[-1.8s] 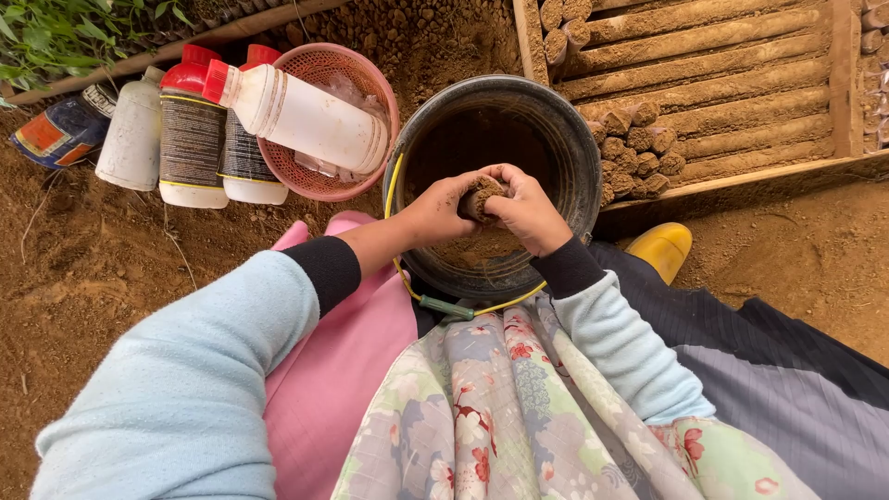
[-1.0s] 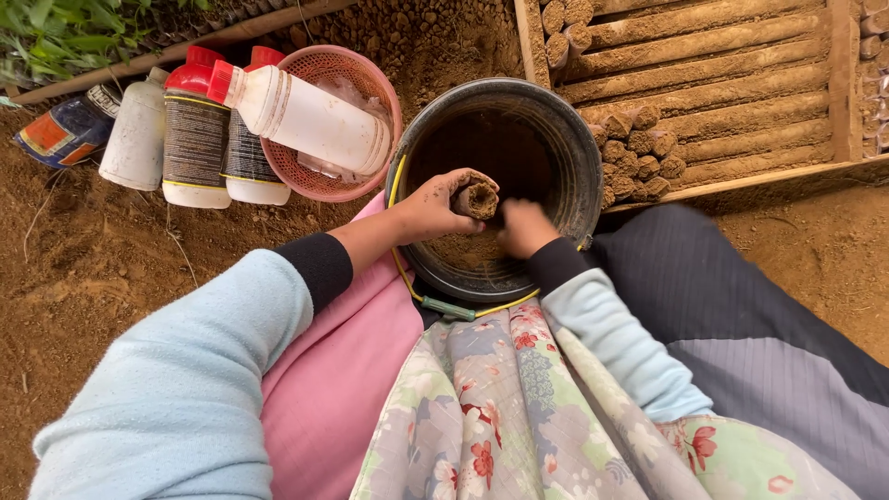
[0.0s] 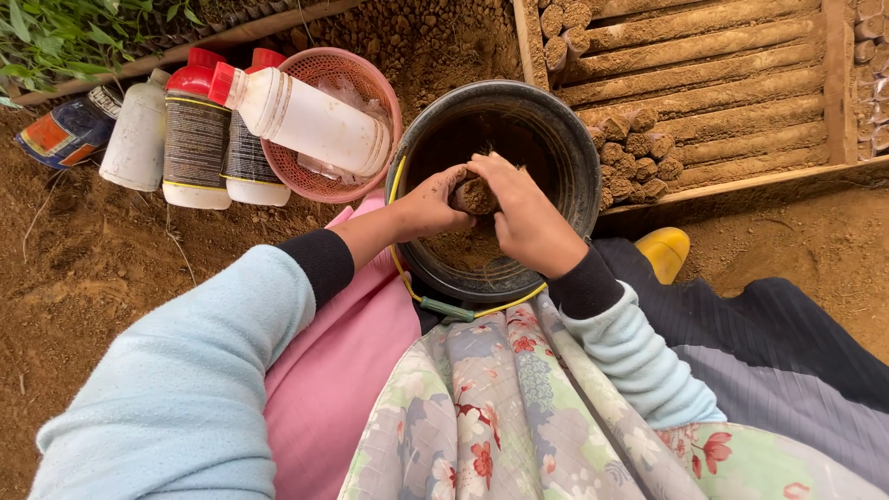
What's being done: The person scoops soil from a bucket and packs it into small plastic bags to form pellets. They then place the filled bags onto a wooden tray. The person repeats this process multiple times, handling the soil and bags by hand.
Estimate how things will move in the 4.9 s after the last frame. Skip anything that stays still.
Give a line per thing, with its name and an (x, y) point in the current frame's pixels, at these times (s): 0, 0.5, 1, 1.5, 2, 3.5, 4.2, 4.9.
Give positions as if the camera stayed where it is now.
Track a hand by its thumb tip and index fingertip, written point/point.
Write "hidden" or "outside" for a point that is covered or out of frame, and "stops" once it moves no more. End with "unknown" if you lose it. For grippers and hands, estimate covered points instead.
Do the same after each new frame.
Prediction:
small soil-filled plastic bag: (475, 197) (475, 213) (566, 182) (677, 76) (596, 97) (580, 116) (580, 120) hidden
left hand: (478, 224)/(487, 187) (477, 238)/(498, 183) (449, 229)/(475, 205) (545, 108)/(576, 100) (553, 131)/(563, 131) (551, 134)/(564, 130) (554, 133)/(571, 128) (448, 128)/(474, 116)
right hand: (500, 209)/(467, 160) (482, 230)/(460, 197) (583, 195)/(561, 161) (692, 82)/(673, 49) (606, 104)/(590, 77) (605, 108)/(579, 105) (592, 107)/(582, 109) (543, 113)/(532, 112)

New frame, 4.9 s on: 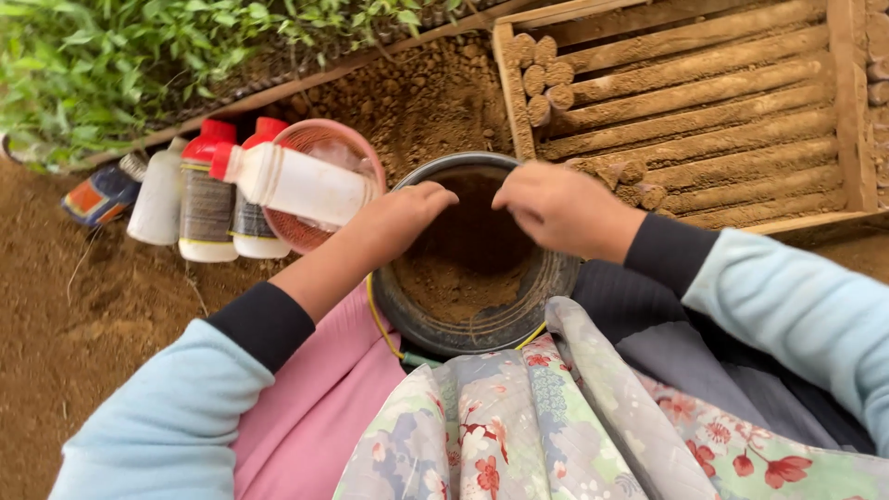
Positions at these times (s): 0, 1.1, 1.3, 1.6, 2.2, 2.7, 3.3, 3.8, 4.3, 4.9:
small soil-filled plastic bag: hidden (447, 232) (449, 229) (440, 236) (446, 228) (452, 228) (457, 221) (468, 239) stops
left hand: (426, 211)/(450, 201) (438, 221)/(442, 208) (446, 225)/(443, 199) (435, 219)/(439, 208) (432, 227)/(440, 231) (435, 232)/(443, 230) (438, 223)/(447, 222) (455, 244)/(464, 235) (463, 251)/(471, 237) (465, 253)/(473, 235)
right hand: (512, 204)/(501, 203) (445, 243)/(439, 242) (443, 244)/(438, 247) (441, 250)/(438, 251) (480, 255)/(492, 225) (472, 298)/(476, 270) (502, 198)/(492, 222) (529, 180)/(516, 211) (536, 182)/(516, 215) (534, 186)/(516, 222)

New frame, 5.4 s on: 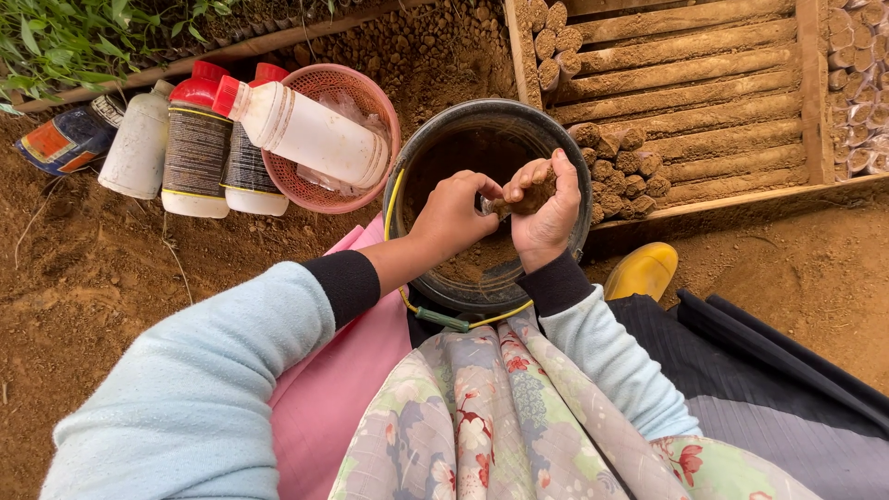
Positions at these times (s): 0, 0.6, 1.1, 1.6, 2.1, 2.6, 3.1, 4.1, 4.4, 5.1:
left hand: (488, 215)/(496, 197) (491, 214)/(498, 191) (481, 209)/(492, 193) (477, 212)/(487, 198) (467, 204)/(477, 202) (469, 201)/(479, 188) (486, 215)/(497, 193) (495, 213)/(504, 186) (490, 206)/(499, 181) (481, 213)/(500, 180)
right hand: (564, 153)/(542, 183) (564, 152)/(543, 187) (506, 180)/(507, 202) (486, 207)/(491, 219) (486, 202)/(490, 214) (506, 177)/(507, 192) (557, 148)/(537, 178) (569, 133)/(556, 154) (507, 184)/(508, 201) (498, 203)/(500, 191)

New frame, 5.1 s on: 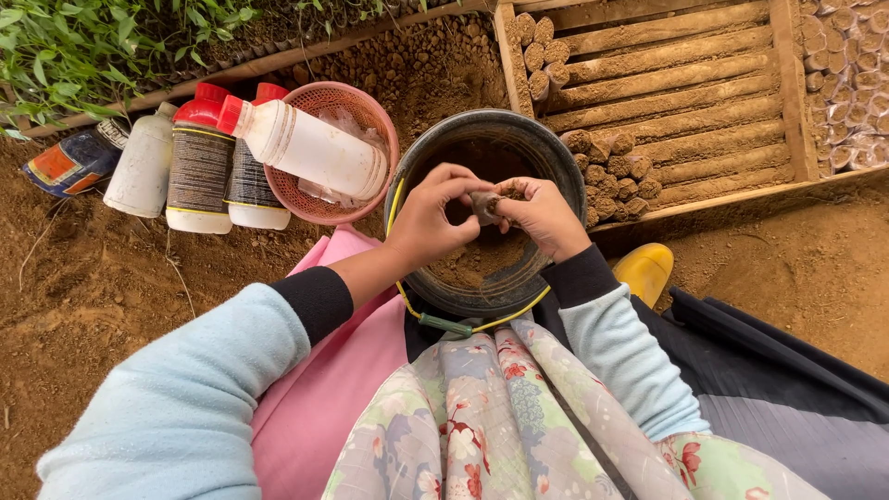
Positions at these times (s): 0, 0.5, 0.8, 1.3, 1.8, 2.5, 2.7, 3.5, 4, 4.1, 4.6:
small soil-filled plastic bag: (485, 207) (484, 215) (485, 218) (483, 224) (473, 220) (471, 213) (468, 215) (476, 231) stops
left hand: (474, 220)/(491, 186) (477, 234)/(488, 196) (478, 236)/(489, 212) (480, 239)/(481, 227) (472, 234)/(480, 212) (478, 234)/(478, 206) (478, 237)/(477, 208) (480, 249)/(472, 234) (483, 251)/(479, 235) (483, 251)/(479, 235) (481, 249)/(484, 224)
right hand: (491, 210)/(492, 198) (494, 221)/(495, 199) (525, 156)/(515, 172) (514, 166)/(494, 208) (511, 169)/(492, 180) (470, 267)/(462, 260) (484, 214)/(479, 215) (523, 159)/(510, 200) (526, 162)/(514, 212) (526, 160)/(511, 212) (531, 153)/(524, 181)

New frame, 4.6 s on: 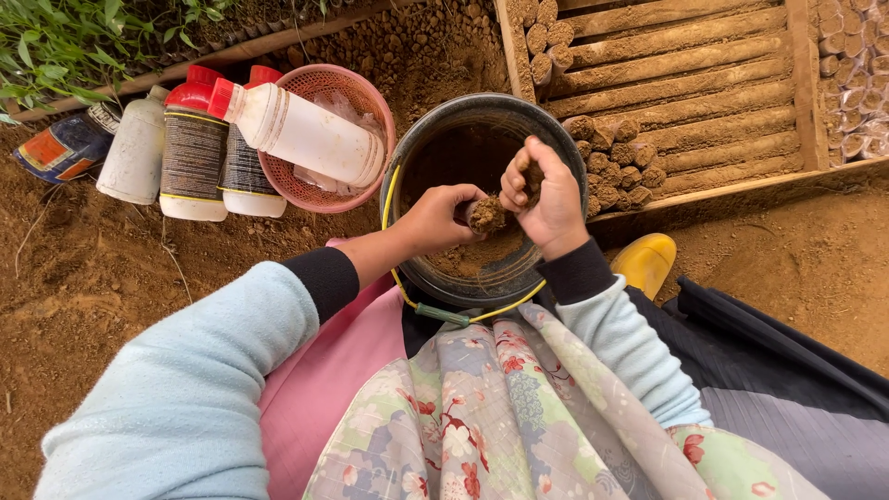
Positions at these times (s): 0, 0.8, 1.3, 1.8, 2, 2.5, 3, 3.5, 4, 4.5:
small soil-filled plastic bag: (483, 215) (472, 207) (478, 204) (483, 206) (480, 206) (468, 195) (468, 196) (463, 198) (462, 201) (442, 202)
left hand: (483, 236)/(485, 212) (479, 216)/(477, 197) (485, 222)/(485, 193) (488, 225)/(482, 205) (488, 226)/(483, 204) (474, 216)/(474, 185) (472, 229)/(479, 187) (462, 220)/(470, 191) (454, 216)/(462, 198) (449, 219)/(456, 205)
right hand: (535, 137)/(527, 167) (475, 210)/(486, 191) (480, 206)/(486, 188) (512, 151)/(498, 177) (519, 154)/(494, 187) (509, 179)/(496, 171) (480, 256)/(475, 253) (507, 201)/(493, 184) (503, 203)/(449, 177) (472, 223)/(438, 184)

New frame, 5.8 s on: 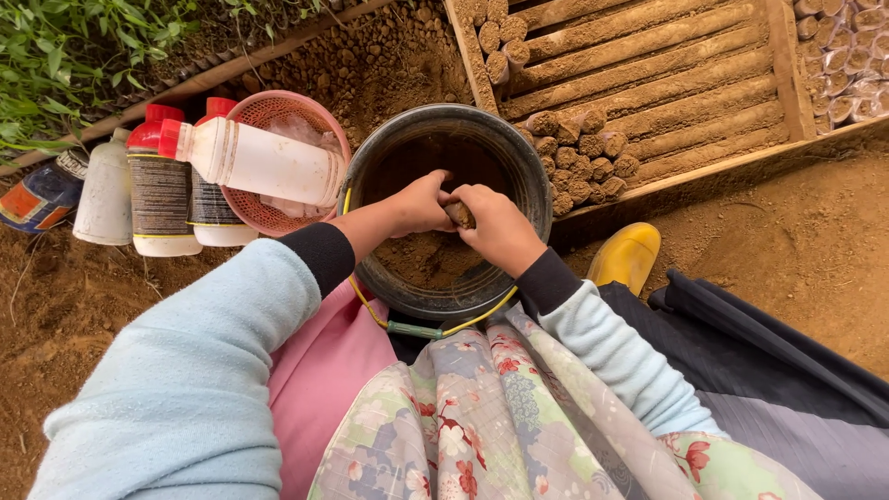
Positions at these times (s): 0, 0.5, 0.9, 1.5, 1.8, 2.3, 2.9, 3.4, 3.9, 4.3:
small soil-filled plastic bag: (457, 212) (497, 202) (662, 80) (559, 108) (561, 109) (559, 109) (558, 94) stops
left hand: (453, 233)/(450, 180) (422, 227)/(440, 200) (414, 242)/(413, 239) (468, 240)/(457, 245) (462, 241)/(454, 245) (462, 236)/(463, 238) (440, 215)/(453, 218) (407, 231)/(409, 221) (375, 239)/(382, 220) (378, 239)/(386, 226)
right hand: (459, 230)/(450, 199) (517, 207)/(500, 197) (667, 93)/(652, 74) (573, 121)/(558, 108) (579, 112)/(556, 109) (582, 106)/(553, 107) (568, 97)/(548, 98) (530, 180)/(515, 179) (458, 218)/(431, 201) (465, 239)/(439, 230)

